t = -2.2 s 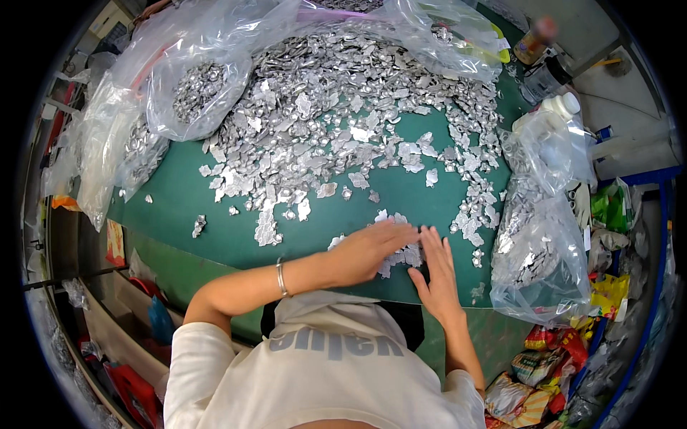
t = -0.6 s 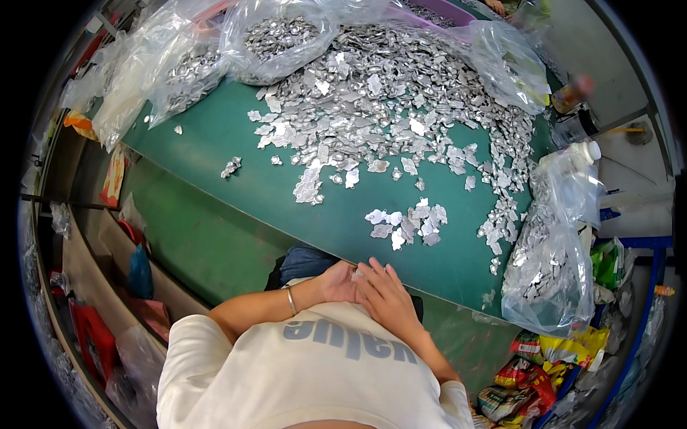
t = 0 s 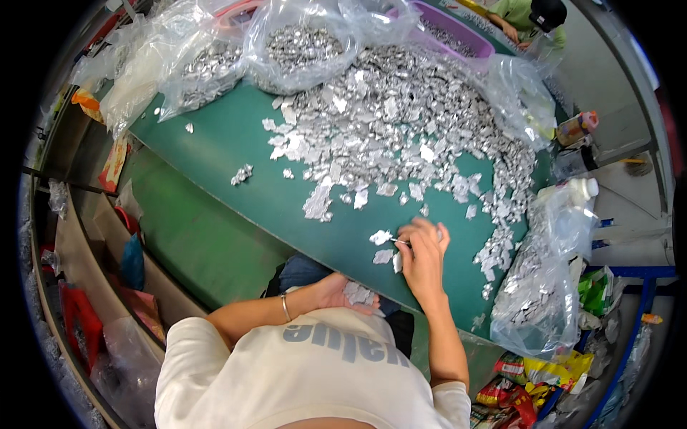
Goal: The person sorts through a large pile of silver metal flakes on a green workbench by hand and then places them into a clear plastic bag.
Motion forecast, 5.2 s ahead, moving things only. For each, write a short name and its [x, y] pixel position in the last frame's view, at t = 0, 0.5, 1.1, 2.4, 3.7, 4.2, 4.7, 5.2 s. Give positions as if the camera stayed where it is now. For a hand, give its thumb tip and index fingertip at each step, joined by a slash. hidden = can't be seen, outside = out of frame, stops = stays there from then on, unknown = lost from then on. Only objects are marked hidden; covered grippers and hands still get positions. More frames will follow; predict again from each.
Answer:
small bunch of silver metal flakes: [389, 249] [414, 252] [404, 254] [377, 286] [361, 301] [352, 301] [357, 305] [432, 303]
single silver metal flake: [399, 241] [479, 41] hidden hidden hidden hidden hidden hidden
left hand: [362, 266]/[381, 282] [356, 253]/[370, 262] [368, 265]/[383, 281] [372, 264]/[395, 287] [369, 271]/[385, 291] [362, 279]/[372, 290] [369, 287]/[384, 298] [459, 290]/[472, 301]
right hand: [403, 243]/[406, 235] [479, 76]/[479, 71] [416, 271]/[428, 240] [392, 283]/[401, 254] [388, 286]/[391, 272] [375, 309]/[370, 299] [390, 304]/[390, 294] [477, 329]/[495, 323]

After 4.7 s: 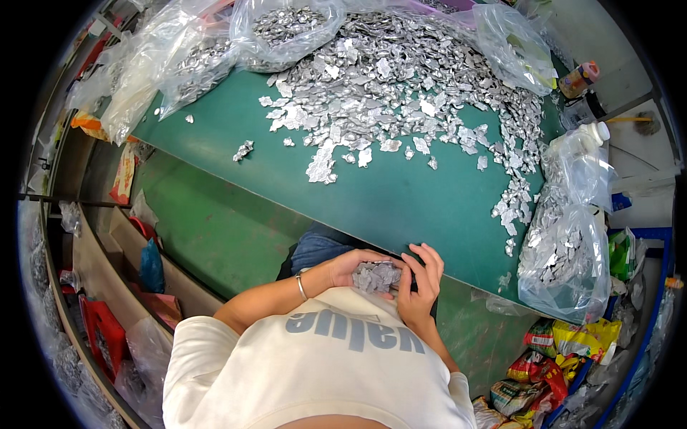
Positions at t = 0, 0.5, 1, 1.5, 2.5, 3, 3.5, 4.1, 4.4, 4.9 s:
small bunch of silver metal flakes: [376, 277] [463, 269] hidden hidden hidden hidden hidden hidden hidden hidden
left hand: [385, 253]/[402, 265] [480, 244]/[495, 256] [556, 270]/[563, 263] [303, 132]/[316, 124] [217, 18]/[219, 16] [186, 5]/[181, 0] [177, 0]/outside outside outside outside
right hand: [408, 268]/[406, 256] [504, 288]/[522, 281] [510, 288]/[532, 285] [423, 224]/[441, 195] [418, 217]/[419, 203] [420, 229]/[420, 216] [420, 238]/[419, 227] [420, 239]/[423, 233] [418, 238]/[424, 231] [415, 233]/[421, 226]

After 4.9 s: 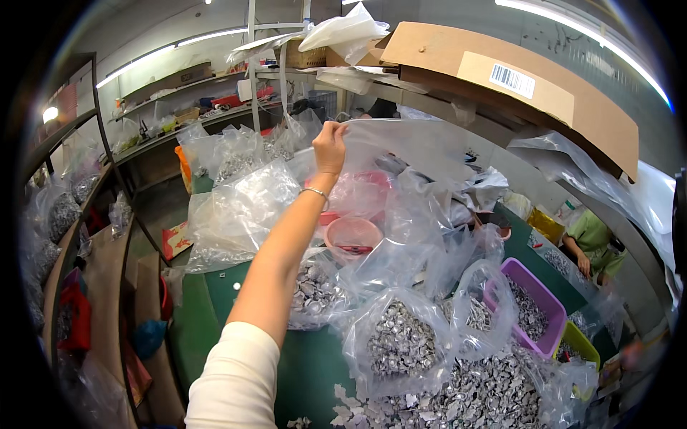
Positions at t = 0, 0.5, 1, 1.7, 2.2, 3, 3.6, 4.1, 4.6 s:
large flat clear plastic bag: [399, 166] [267, 98] [321, 419] outside hidden hidden outside hidden hidden
left hand: [339, 125]/[338, 128] [287, 103]/[285, 108] [411, 337]/[414, 327] outside outside outside outside/[451, 417] unknown

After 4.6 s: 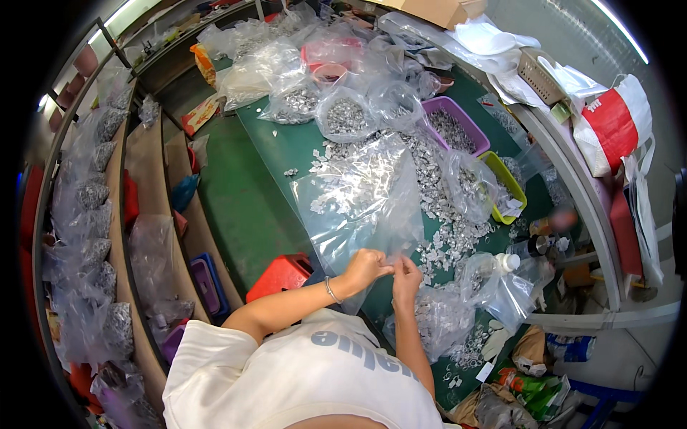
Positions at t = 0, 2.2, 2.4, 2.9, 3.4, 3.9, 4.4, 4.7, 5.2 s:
large flat clear plastic bag: [363, 209] [381, 223] [373, 220] [375, 224] [386, 235] [394, 236] [404, 246] [397, 256] [398, 244]
crumpled clear plastic bag for flakes: [438, 320] [443, 313] [440, 319] [447, 320] [435, 314] [422, 304] [438, 295] [425, 317] [419, 318]
left hand: [391, 270]/[378, 266] [403, 241]/[403, 223] [404, 241]/[403, 223] [413, 248]/[413, 233] [423, 283]/[431, 271] [430, 310]/[442, 304] [436, 331]/[447, 324] [428, 329]/[438, 321] [421, 291]/[423, 288]
right hand: [395, 258]/[395, 252] [449, 330]/[455, 322] [424, 344]/[443, 319] [448, 329]/[449, 329] [443, 302]/[439, 307] [431, 279]/[426, 275] [433, 298]/[445, 284] [446, 337]/[453, 335] [446, 313]/[442, 317]

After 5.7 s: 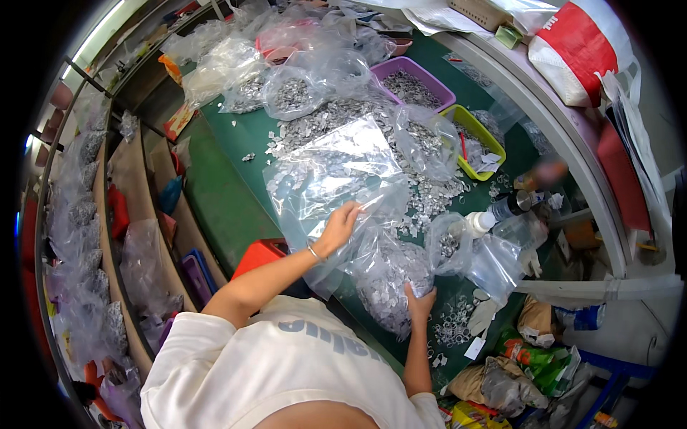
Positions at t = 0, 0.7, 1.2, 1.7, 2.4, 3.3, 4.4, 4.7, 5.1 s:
large flat clear plastic bag: [335, 193] [339, 192] [338, 191] [339, 201] [344, 216] [355, 198] [355, 192] [359, 188] [359, 188]
crumpled clear plastic bag for flakes: [393, 281] [394, 283] [400, 287] [383, 294] [364, 270] [352, 234] [354, 218] [350, 223] [350, 208]
left hand: [359, 211]/[362, 214] [349, 198]/[357, 190] [339, 188]/[353, 181] [357, 213]/[368, 206] [360, 293]/[373, 290] [324, 263]/[303, 259] [318, 237]/[315, 258] [316, 240]/[308, 249] [332, 176]/[321, 189]
right hand: [403, 285]/[433, 280] [357, 265]/[369, 249] [407, 269]/[404, 268] [419, 276]/[416, 285] [376, 224]/[369, 230] [376, 184]/[374, 183] [378, 244]/[373, 247] [375, 244]/[378, 250] [375, 232]/[381, 235]

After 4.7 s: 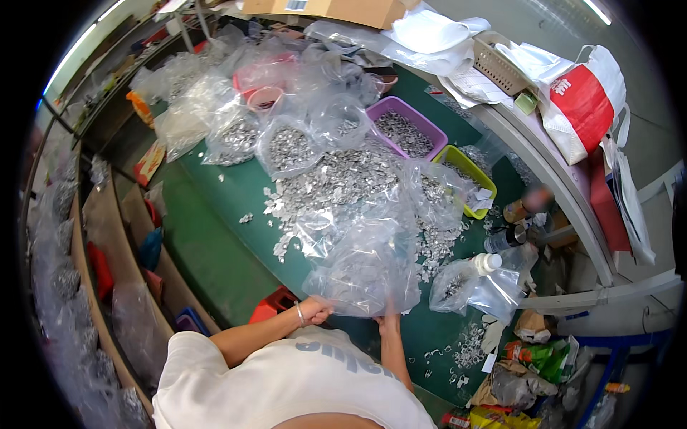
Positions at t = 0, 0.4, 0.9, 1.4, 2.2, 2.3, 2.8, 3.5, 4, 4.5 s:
crumpled clear plastic bag for flakes: [363, 277] [366, 267] [372, 265] [374, 247] [386, 211] [387, 206] [415, 199] [307, 231] [315, 178] [350, 212]
left hand: [335, 301]/[329, 311] [352, 241]/[343, 256] [366, 221]/[358, 238] [358, 201]/[349, 219] [367, 163]/[348, 187] [367, 162]/[345, 188] [383, 103]/[365, 135] [159, 214]/[180, 204] [221, 227]/[229, 216] [283, 266]/[290, 264]
right hand: [388, 292]/[387, 295] [388, 283]/[391, 282] [376, 299]/[388, 305] [397, 284]/[393, 299] [429, 256]/[421, 275] [433, 255]/[423, 275] [492, 232]/[478, 259] [509, 338]/[509, 320] [401, 321]/[401, 321] [377, 309]/[383, 302]

